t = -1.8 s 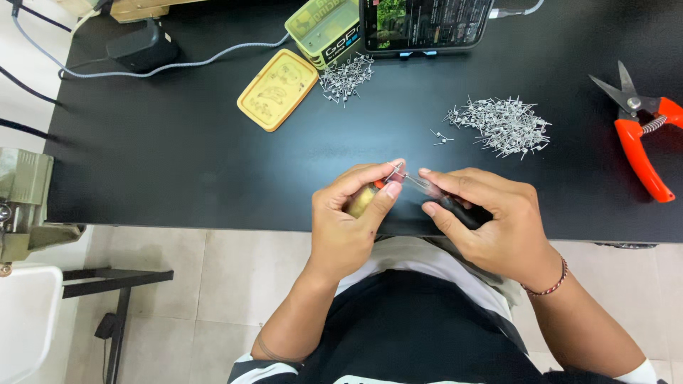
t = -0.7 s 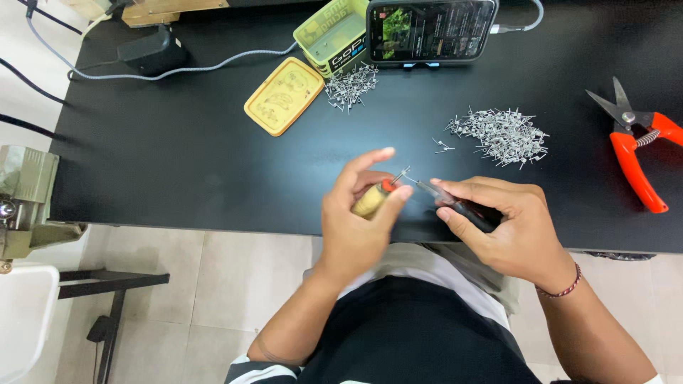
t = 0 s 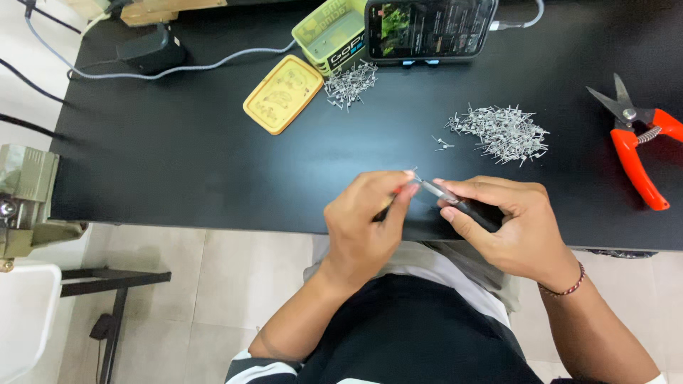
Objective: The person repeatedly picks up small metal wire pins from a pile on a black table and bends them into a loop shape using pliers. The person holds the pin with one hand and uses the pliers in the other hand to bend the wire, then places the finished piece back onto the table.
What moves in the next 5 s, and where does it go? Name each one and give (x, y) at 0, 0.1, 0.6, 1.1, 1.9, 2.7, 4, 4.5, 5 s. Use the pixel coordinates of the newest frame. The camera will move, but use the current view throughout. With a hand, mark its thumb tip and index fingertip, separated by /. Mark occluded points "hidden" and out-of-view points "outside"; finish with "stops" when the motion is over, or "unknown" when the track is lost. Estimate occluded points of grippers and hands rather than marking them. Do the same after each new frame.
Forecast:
black-handled pliers: (461, 204) (462, 203) (465, 209) (464, 206) (466, 156) (488, 200) (448, 210) (460, 206) (448, 203)
wooden-handled looping tool: (386, 201) (387, 204) (389, 220) (380, 201) (338, 168) (388, 213) (366, 203) (358, 199) (366, 202)
small metal wire pin: (439, 140) (439, 140) (439, 140) (439, 140) hidden (426, 188) (403, 179) (393, 174) (401, 174)
left hand: (410, 187)/(408, 181) (407, 180)/(410, 176) (398, 189)/(416, 189) (410, 181)/(415, 182) (354, 157)/(326, 114) (432, 205)/(430, 179) (397, 184)/(390, 192) (382, 179)/(396, 168) (398, 192)/(399, 173)
right hand: (444, 211)/(439, 188) (445, 211)/(442, 190) (444, 216)/(435, 189) (447, 214)/(438, 190) (458, 163)/(456, 146) (436, 193)/(438, 187) (431, 220)/(423, 185) (437, 213)/(433, 178) (424, 207)/(422, 177)

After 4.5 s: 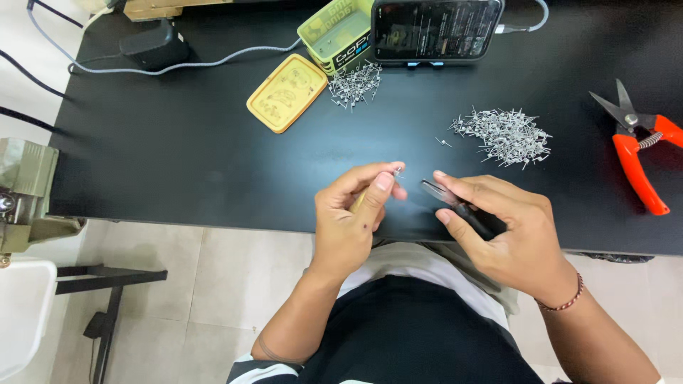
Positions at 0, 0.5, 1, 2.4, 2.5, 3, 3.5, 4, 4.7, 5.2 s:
black-handled pliers: (463, 207) (452, 204) (454, 202) (460, 204) (460, 203) (459, 204) (471, 208) (467, 147) (509, 186) (481, 190)
wooden-handled looping tool: (362, 198) (369, 201) (376, 192) hidden hidden (376, 205) (370, 199) (350, 169) (394, 224) (388, 195)
small metal wire pin: (397, 174) (404, 174) (407, 167) (418, 177) (417, 176) (413, 179) (409, 177) hidden hidden hidden
small metal wire pin: (443, 142) (443, 142) (443, 142) (443, 142) (443, 142) (443, 142) (443, 142) (445, 160) (449, 189) (423, 182)
left hand: (386, 178)/(400, 168) (401, 192)/(403, 173) (399, 173)/(399, 161) (408, 183)/(410, 177) (406, 183)/(409, 174) (407, 189)/(411, 171) (400, 182)/(408, 175) (371, 156)/(338, 104) (428, 214)/(438, 188) (412, 188)/(422, 173)
right hand: (440, 213)/(437, 178) (427, 207)/(425, 177) (436, 209)/(432, 179) (439, 208)/(437, 181) (439, 208)/(435, 181) (440, 211)/(434, 186) (450, 213)/(444, 182) (460, 153)/(474, 157) (452, 195)/(465, 194) (443, 209)/(461, 180)

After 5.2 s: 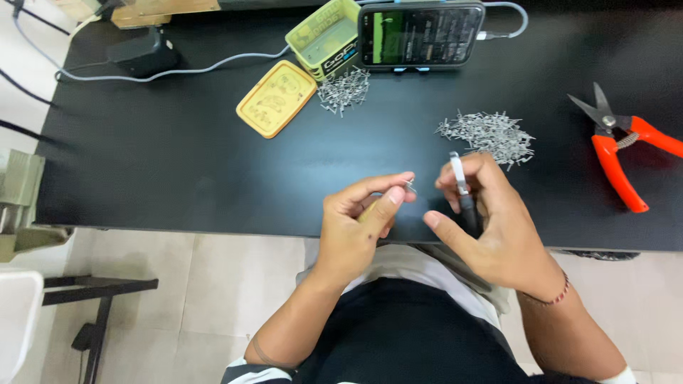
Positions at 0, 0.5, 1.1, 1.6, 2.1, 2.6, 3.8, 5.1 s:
black-handled pliers: (465, 194) (441, 208) (437, 211) (448, 208) (435, 205) (435, 204) (446, 208) (456, 216)
wooden-handled looping tool: (376, 201) (358, 206) (357, 204) (355, 205) (357, 203) (360, 196) hidden (369, 209)
small metal wire pin: (410, 187) (393, 184) (394, 184) (390, 185) (386, 176) (389, 172) (398, 182) (407, 193)
left hand: (399, 193)/(409, 178) (387, 191)/(389, 184) (387, 190)/(386, 198) (381, 185)/(382, 168) (386, 194)/(387, 175) (380, 179)/(383, 166) (385, 191)/(397, 181) (399, 196)/(405, 191)
right hand: (429, 214)/(446, 185) (420, 214)/(416, 184) (420, 219)/(414, 186) (431, 215)/(426, 183) (416, 208)/(412, 181) (420, 213)/(415, 183) (429, 215)/(420, 190) (438, 227)/(429, 195)

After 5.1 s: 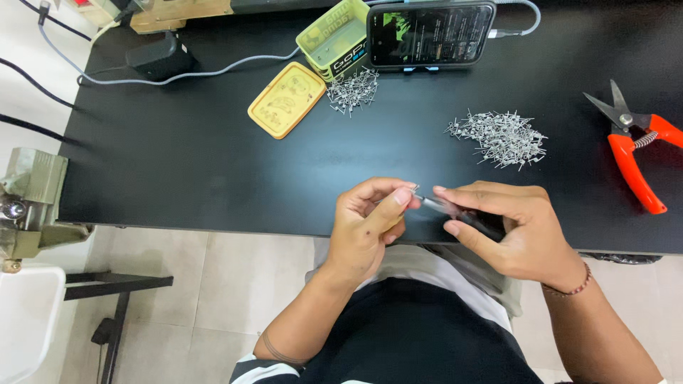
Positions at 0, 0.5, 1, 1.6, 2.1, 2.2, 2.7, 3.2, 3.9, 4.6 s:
black-handled pliers: (463, 214) (483, 232) (502, 199) (503, 168) (488, 186) (484, 181) (495, 203) (451, 209) (448, 212) (454, 209)
wooden-handled looping tool: (376, 207) (377, 263) (350, 207) (346, 167) (342, 172) (344, 176) (396, 219) (383, 212) (367, 204) (352, 205)
small metal wire pin: (414, 191) (401, 289) hidden hidden hidden hidden hidden hidden hidden hidden
small metal wire pin: hidden hidden hidden hidden (462, 188) (460, 181) (439, 194) (395, 181) (405, 185) (392, 183)
left hand: (405, 194)/(412, 190) (405, 289)/(404, 248) (382, 194)/(383, 193) (365, 162)/(363, 145) (361, 165)/(360, 148) (369, 171)/(365, 144) (437, 216)/(436, 191) (385, 190)/(394, 182) (399, 188)/(400, 198) (381, 184)/(393, 175)
right hand: (445, 225)/(436, 193) (457, 237)/(454, 206) (481, 201)/(481, 176) (503, 171)/(501, 166) (481, 189)/(483, 189) (476, 182)/(476, 182) (446, 199)/(450, 195) (433, 216)/(424, 184) (431, 221)/(424, 189) (433, 217)/(430, 185)

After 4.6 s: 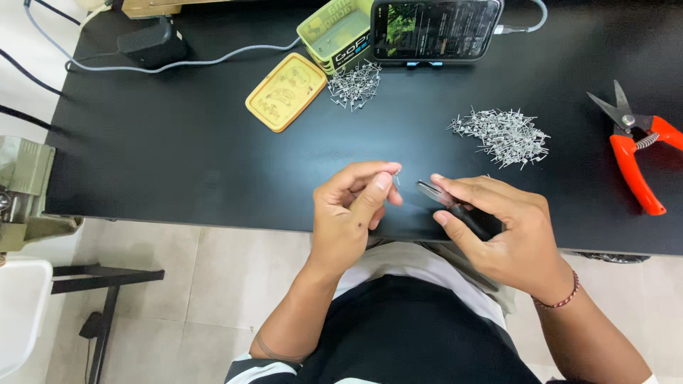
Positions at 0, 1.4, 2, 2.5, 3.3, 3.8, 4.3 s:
black-handled pliers: (459, 206) (445, 197) (453, 199) (457, 200) (461, 200) (466, 204) (501, 208)
wooden-handled looping tool: (355, 201) (372, 193) (380, 186) (377, 195) (384, 196) (377, 205) (375, 196)
small metal wire pin: (397, 178) (403, 165) (408, 167) (413, 170) (417, 174) (418, 179) (411, 176)
left hand: (386, 179)/(397, 170) (397, 177)/(400, 158) (395, 170)/(399, 161) (408, 184)/(399, 159) (410, 187)/(409, 168) (407, 186)/(414, 176) (401, 181)/(409, 176)
right hand: (437, 214)/(435, 181) (428, 206)/(427, 176) (435, 210)/(433, 182) (440, 208)/(441, 184) (442, 209)/(441, 187) (444, 213)/(440, 187) (465, 214)/(460, 186)

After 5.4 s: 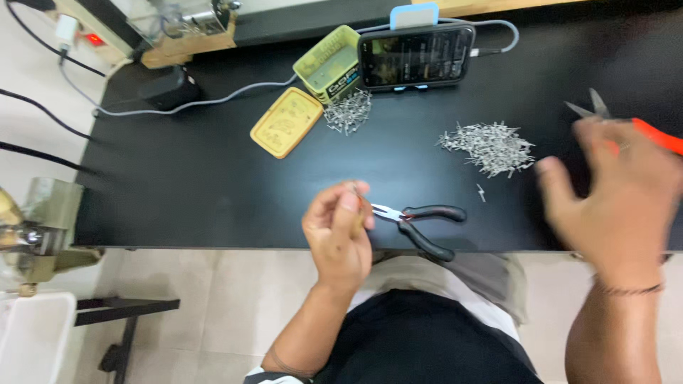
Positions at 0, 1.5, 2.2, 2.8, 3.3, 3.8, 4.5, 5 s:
black-handled pliers: (410, 221) (410, 221) (410, 221) (410, 221) (441, 220) (486, 193) (471, 195) (441, 208)
wooden-handled looping tool: (356, 221) (448, 166) (332, 161) (311, 192) (311, 194) (347, 206) (380, 205) (363, 209)
red-handled snips: (619, 130) (461, 187) (529, 192) (589, 163) (603, 159) stops
small metal wire pin: (481, 193) (481, 193) (481, 193) (481, 193) hidden hidden (425, 179) (407, 185)
left hand: (350, 197)/(351, 191) (449, 143)/(442, 129) (345, 150)/(328, 98) (329, 183)/(329, 169) (332, 185)/(332, 170) (372, 197)/(375, 173) (415, 188)/(419, 175) (391, 193)/(395, 186)
right hand: (546, 165)/(577, 127) (469, 204)/(441, 182) (543, 205)/(511, 174) (560, 165)/(605, 133) (459, 245)/(432, 207) (474, 197)/(477, 191) (437, 199)/(447, 177) (424, 214)/(417, 188)

